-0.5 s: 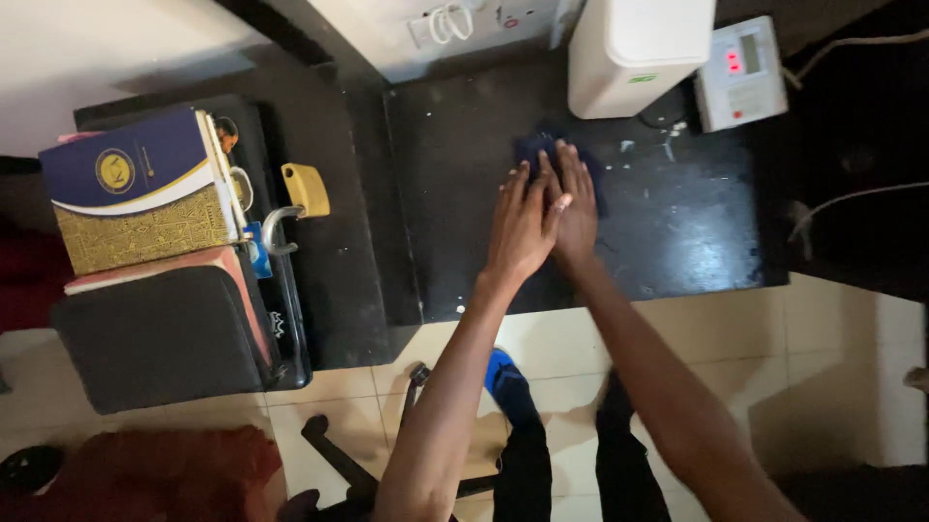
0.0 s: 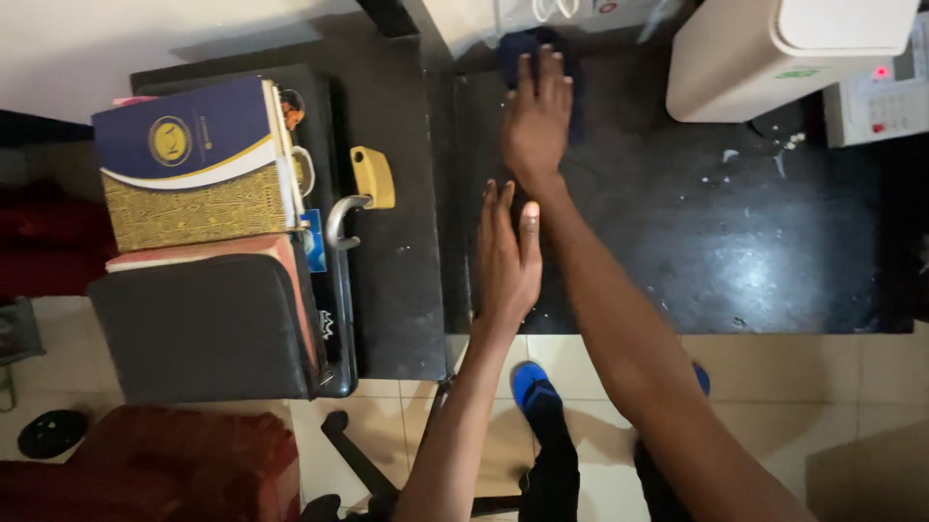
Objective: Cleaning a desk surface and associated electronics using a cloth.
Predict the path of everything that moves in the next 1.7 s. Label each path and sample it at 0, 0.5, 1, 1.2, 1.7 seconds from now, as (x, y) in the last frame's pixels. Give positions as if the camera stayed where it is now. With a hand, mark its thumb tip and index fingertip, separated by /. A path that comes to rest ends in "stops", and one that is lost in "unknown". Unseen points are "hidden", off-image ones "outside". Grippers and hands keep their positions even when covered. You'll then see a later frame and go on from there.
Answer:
dark blue cloth: (537, 73) (497, 157) (521, 280) (572, 281) (680, 242)
left hand: (533, 210)/(507, 184) (501, 254)/(475, 235) (545, 319)/(522, 293) (573, 338)/(558, 317) (666, 337)/(641, 312)
right hand: (515, 93)/(533, 54) (484, 187)/(461, 146) (509, 342)/(484, 299) (575, 329)/(550, 295) (634, 276)/(670, 244)

